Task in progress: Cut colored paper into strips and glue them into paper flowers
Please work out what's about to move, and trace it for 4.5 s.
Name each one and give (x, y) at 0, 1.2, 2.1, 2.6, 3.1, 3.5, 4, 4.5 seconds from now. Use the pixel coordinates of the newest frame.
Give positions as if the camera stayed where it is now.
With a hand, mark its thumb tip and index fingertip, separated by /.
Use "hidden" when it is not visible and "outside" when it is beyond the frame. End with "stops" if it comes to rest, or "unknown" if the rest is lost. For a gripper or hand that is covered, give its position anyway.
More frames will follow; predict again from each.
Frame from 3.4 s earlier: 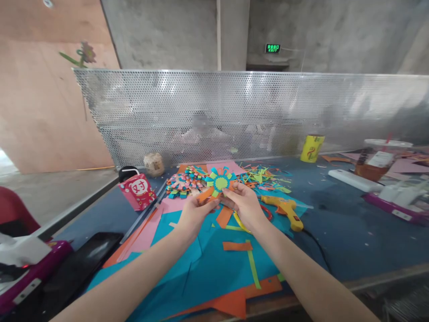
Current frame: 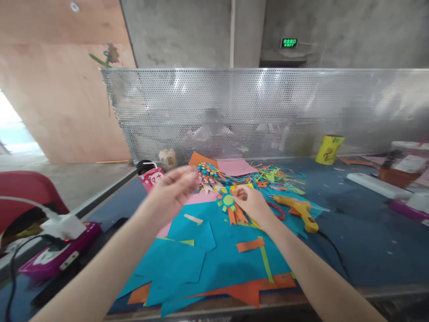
left hand: (196, 180)/(197, 173) (224, 213)/(228, 197) (195, 180)/(196, 170) (211, 197)/(213, 192) (215, 199)/(226, 183) (221, 209)/(226, 204) (212, 199)/(205, 177) (214, 200)/(213, 183)
right hand: (232, 196)/(234, 192) (222, 208)/(216, 211) (231, 203)/(225, 200) (212, 230)/(202, 224) (221, 204)/(216, 206) (220, 208)/(211, 214) (224, 207)/(213, 211) (226, 201)/(216, 202)

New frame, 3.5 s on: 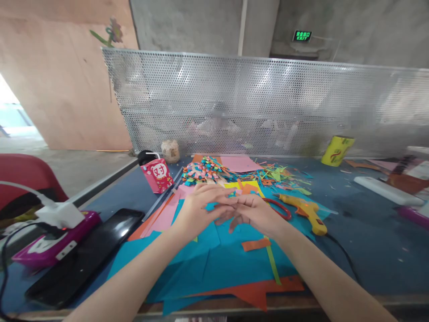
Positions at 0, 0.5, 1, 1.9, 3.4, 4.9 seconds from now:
left hand: (230, 206)/(235, 201) (221, 195)/(214, 170) (223, 196)/(222, 178) (212, 184)/(204, 167) (231, 216)/(236, 209) (219, 204)/(218, 197)
right hand: (230, 205)/(219, 210) (235, 205)/(223, 208) (236, 198)/(225, 198) (235, 193)/(224, 190) (239, 202)/(228, 197) unknown

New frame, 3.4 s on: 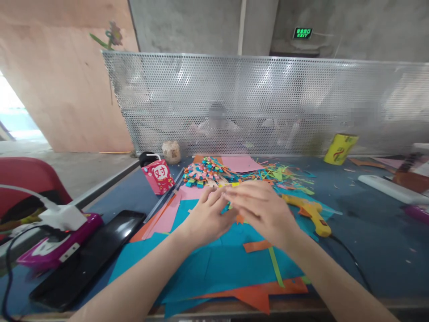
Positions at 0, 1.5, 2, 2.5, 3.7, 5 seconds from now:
left hand: (233, 218)/(238, 210) (220, 206)/(219, 198) (231, 209)/(223, 195) (249, 215)/(251, 205) (176, 150)/(173, 155) (255, 219)/(255, 198)

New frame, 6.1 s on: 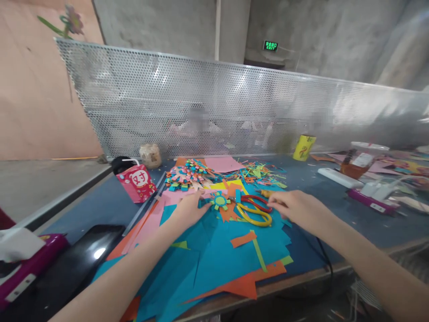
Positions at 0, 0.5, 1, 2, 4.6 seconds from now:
blue and green paper flower with orange tails: (220, 201) (221, 202) (222, 192) (219, 191) hidden
left hand: (209, 204)/(207, 192) (212, 204)/(213, 192) (216, 194)/(206, 180) (213, 195)/(205, 180) (227, 225)/(233, 216)
right hand: (272, 204)/(270, 209) (238, 199)/(236, 194) (229, 189)/(225, 189) (228, 193)/(228, 193) (220, 230)/(205, 223)

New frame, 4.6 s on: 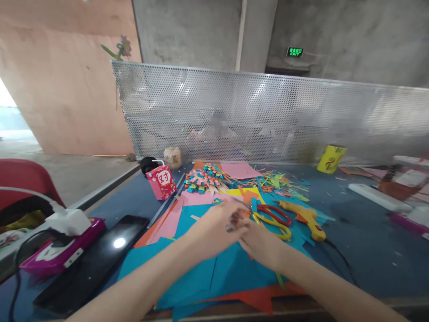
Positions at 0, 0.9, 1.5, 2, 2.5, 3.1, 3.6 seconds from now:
yellow hot glue gun: (305, 216) (305, 216) (305, 216) (298, 212) (278, 179) (243, 191) (243, 193)
left hand: (245, 230)/(251, 222) (223, 218)/(230, 214) (238, 240)/(248, 228) (241, 246)/(247, 228) (229, 210)/(227, 205) (214, 197)/(213, 197) (213, 197)/(211, 197)
right hand: (236, 235)/(221, 226) (236, 239)/(224, 225) (289, 206)/(302, 206) (295, 213)/(299, 216) (276, 193)/(287, 180) (255, 203)/(254, 191) (255, 203)/(254, 193)

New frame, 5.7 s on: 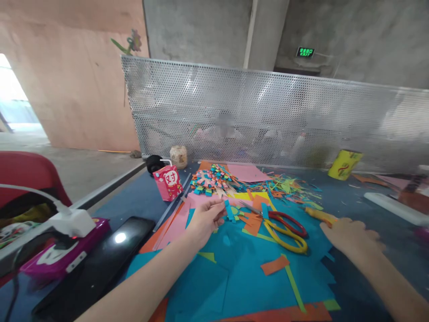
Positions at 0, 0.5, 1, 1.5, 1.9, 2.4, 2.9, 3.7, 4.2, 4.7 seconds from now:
blue and green paper flower with orange tails: (236, 213) (232, 212) (236, 211) (240, 212) (240, 202) (243, 215) (252, 212) (253, 215) (248, 215) (244, 213)
left hand: (229, 202)/(225, 203) (239, 212)/(232, 209) (232, 212)/(224, 199) unknown

